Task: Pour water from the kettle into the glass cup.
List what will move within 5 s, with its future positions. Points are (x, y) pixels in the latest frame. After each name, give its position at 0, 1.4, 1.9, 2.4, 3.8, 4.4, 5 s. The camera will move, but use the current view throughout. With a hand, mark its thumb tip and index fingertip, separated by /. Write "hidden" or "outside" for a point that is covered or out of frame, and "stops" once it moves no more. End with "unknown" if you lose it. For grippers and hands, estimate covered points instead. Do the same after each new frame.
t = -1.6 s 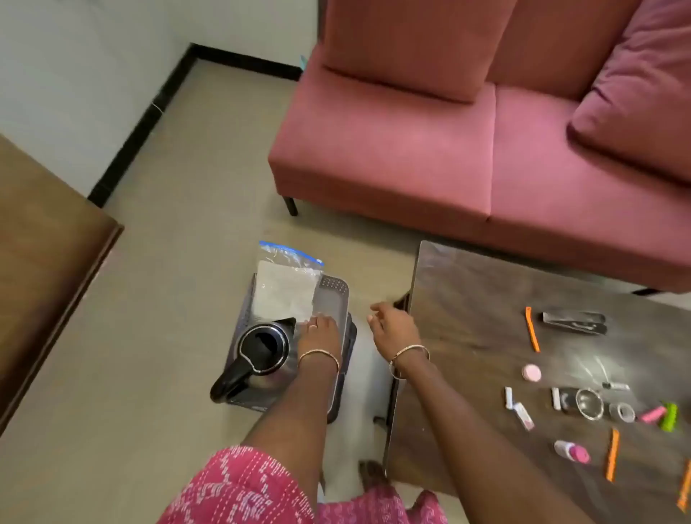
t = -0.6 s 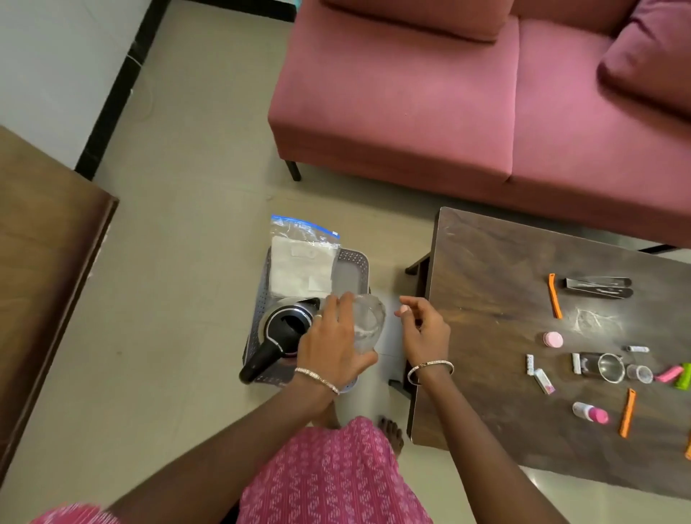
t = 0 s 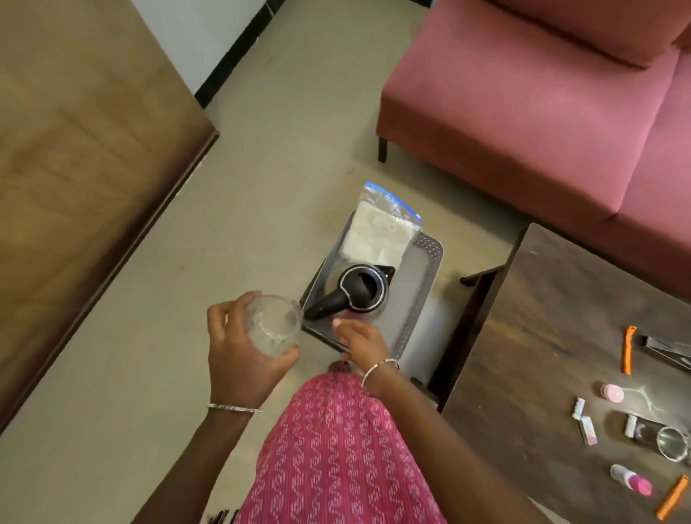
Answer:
steel electric kettle with black handle: (357, 292) (397, 309) (488, 355) (535, 401) (528, 385) (527, 383) (524, 390)
clear glass cup: (273, 324) (307, 298) (348, 304) (380, 327) (377, 324) (376, 321) (373, 319)
left hand: (295, 350)/(259, 296) (328, 330)/(297, 272) (367, 343)/(342, 271) (406, 369)/(374, 297) (404, 364)/(368, 291) (401, 360)/(367, 287) (397, 358)/(363, 287)
right hand: (333, 324)/(330, 325) (410, 324)/(424, 340) (514, 374)/(570, 379) (542, 425)/(614, 392) (522, 401)/(608, 381) (516, 397)/(607, 374) (507, 401)/(620, 391)

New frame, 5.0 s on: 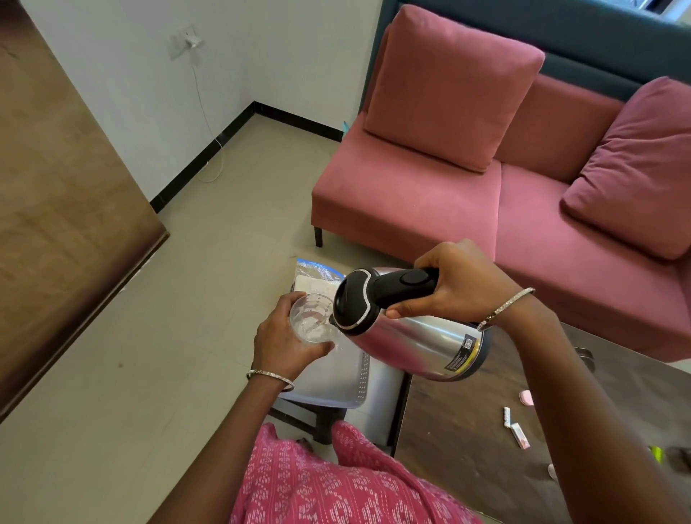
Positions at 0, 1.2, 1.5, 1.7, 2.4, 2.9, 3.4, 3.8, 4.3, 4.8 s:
steel electric kettle with black handle: (407, 324) (400, 319) (398, 319) (398, 319) (399, 318) (399, 314) (396, 309) stops
right hand: (388, 315)/(440, 295) (382, 310)/(429, 291) (381, 309)/(431, 290) (381, 309)/(429, 292) (381, 308)/(432, 290) (380, 304)/(428, 287) (375, 299)/(423, 282) stops

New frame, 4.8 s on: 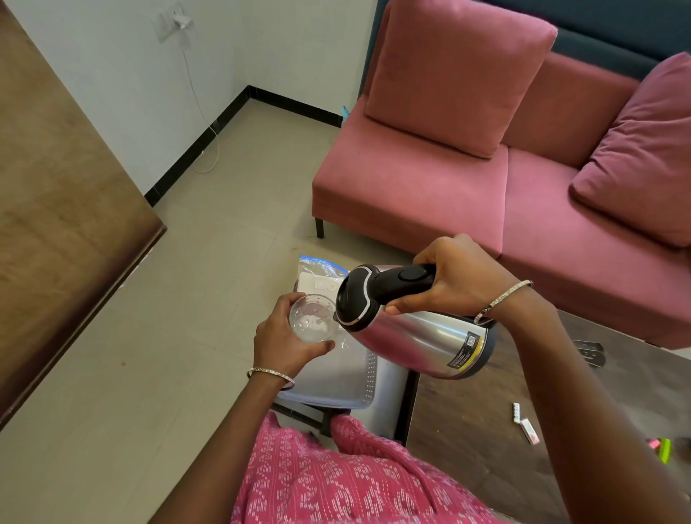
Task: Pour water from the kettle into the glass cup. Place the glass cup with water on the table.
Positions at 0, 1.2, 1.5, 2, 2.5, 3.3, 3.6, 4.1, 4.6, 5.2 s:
steel electric kettle with black handle: (411, 321) (418, 325) (415, 328) (388, 323) (341, 320) (322, 340) (310, 348) (312, 344) (306, 345) (306, 345)
clear glass cup: (314, 319) (323, 321) (319, 323) (286, 334) (252, 355) (241, 360) (229, 371) (226, 376) (263, 373) (489, 490)
left hand: (335, 345)/(305, 298) (344, 347)/(314, 299) (342, 349)/(310, 301) (312, 357)/(277, 316) (283, 374)/(241, 337) (270, 379)/(227, 343) (260, 390)/(216, 353) (259, 395)/(214, 356) (294, 398)/(254, 354) outside/(480, 453)
right hand: (390, 310)/(437, 290) (402, 314)/(447, 299) (399, 318)/(436, 305) (389, 310)/(406, 305) (340, 304)/(354, 312) (294, 367)/(301, 372) (268, 375)/(275, 382) (260, 364)/(264, 369) (317, 390)/(315, 389) (532, 473)/(520, 459)

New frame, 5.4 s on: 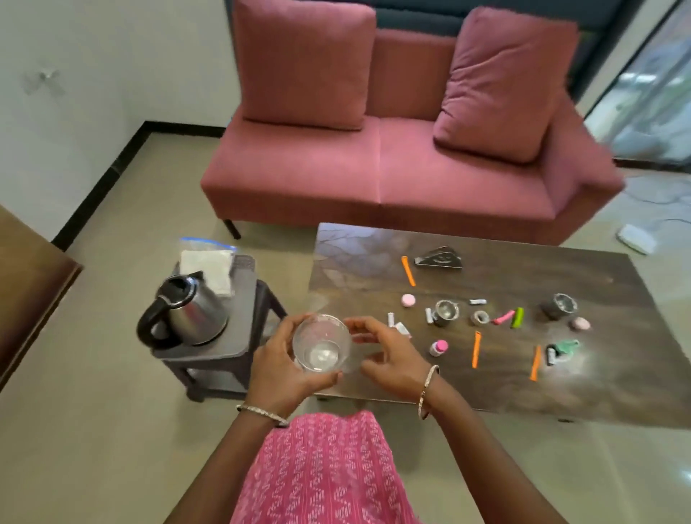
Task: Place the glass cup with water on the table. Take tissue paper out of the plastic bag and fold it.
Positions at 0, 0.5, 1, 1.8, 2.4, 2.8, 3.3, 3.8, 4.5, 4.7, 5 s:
clear glass cup: (322, 344) (523, 399) (627, 352) (581, 254) (511, 254) (498, 262) stops
left hand: (344, 378)/(316, 319) (553, 458)/(542, 369) (665, 388)/(648, 315) (604, 265)/(579, 234) (526, 262)/(505, 243) (511, 269)/(493, 251) (508, 269)/(492, 250) (493, 273)/(480, 264) (424, 302)/(421, 296) (383, 316)/(378, 310) (328, 325)/(322, 319)
right hand: (367, 364)/(346, 325) (512, 437)/(539, 367) (613, 371)/(644, 328) (582, 263)/(589, 236) (515, 261)/(514, 240) (499, 263)/(500, 248) (498, 265)/(499, 249) (521, 283)/(518, 275) (463, 307)/(457, 304) (418, 319)/(413, 318) (361, 319)/(354, 318)

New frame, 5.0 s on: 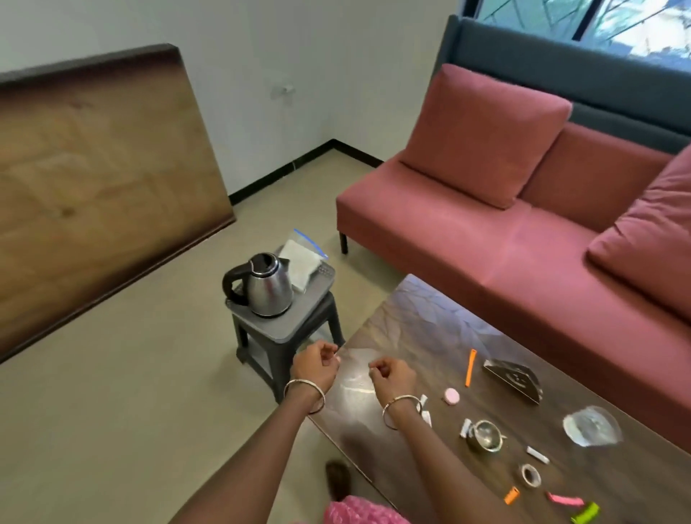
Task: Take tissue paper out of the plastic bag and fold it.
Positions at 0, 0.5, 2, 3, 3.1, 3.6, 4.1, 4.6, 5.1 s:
clear plastic bag with blue zipper: (301, 259) (301, 259) (300, 262) (299, 222) (293, 233) (297, 335) (413, 397) (536, 429) (598, 400)
left hand: (338, 359)/(337, 350) (302, 294)/(303, 289) (296, 237)/(295, 240) (292, 198)/(298, 192) (300, 206)/(305, 199) (327, 299)/(329, 298) (408, 368)/(405, 365) (494, 362)/(489, 358) (613, 379)/(615, 390)
right hand: (373, 375)/(366, 369) (338, 295)/(333, 292) (326, 253)/(322, 259) (317, 216)/(315, 212) (313, 221)/(313, 220) (326, 301)/(329, 303) (452, 392)/(453, 392) (645, 449)/(644, 452) outside

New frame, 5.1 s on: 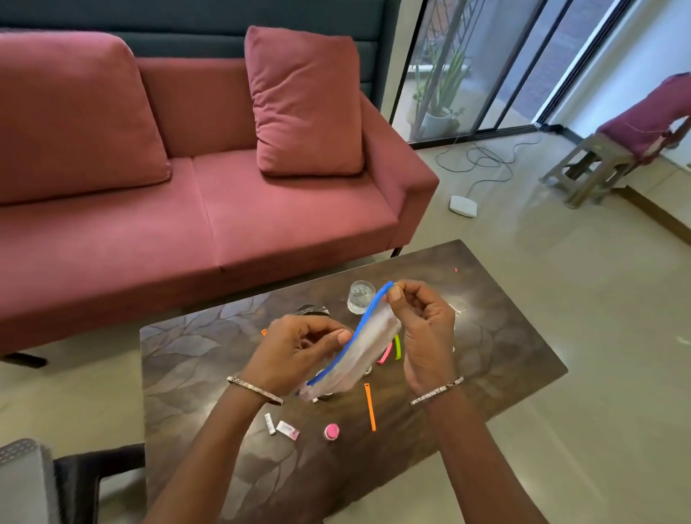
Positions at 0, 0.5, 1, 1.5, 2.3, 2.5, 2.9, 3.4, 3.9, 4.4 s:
clear plastic bag with blue zipper: (354, 346) (350, 326) (355, 335) (364, 332) (356, 338) (357, 343) (350, 344) (357, 358) (359, 353) (331, 357)
white tissue paper sheet: hidden hidden hidden hidden hidden hidden hidden (350, 364) (354, 356) (374, 328)
left hand: (348, 335)/(356, 336) (351, 305)/(355, 313) (356, 318)/(359, 322) (366, 323)/(369, 324) (336, 330)/(339, 332) (343, 330)/(348, 332) (356, 333)/(358, 333) (299, 335)/(301, 342) (311, 353)/(326, 357) (290, 369)/(298, 366)
right hand: (391, 290)/(392, 289) (382, 279)/(381, 280) (379, 280)/(378, 281) (364, 313)/(364, 320) (388, 331)/(357, 326) (371, 329)/(347, 328) (343, 332)/(344, 330) (342, 349)/(349, 345) (368, 333)/(368, 327) (390, 305)/(390, 308)

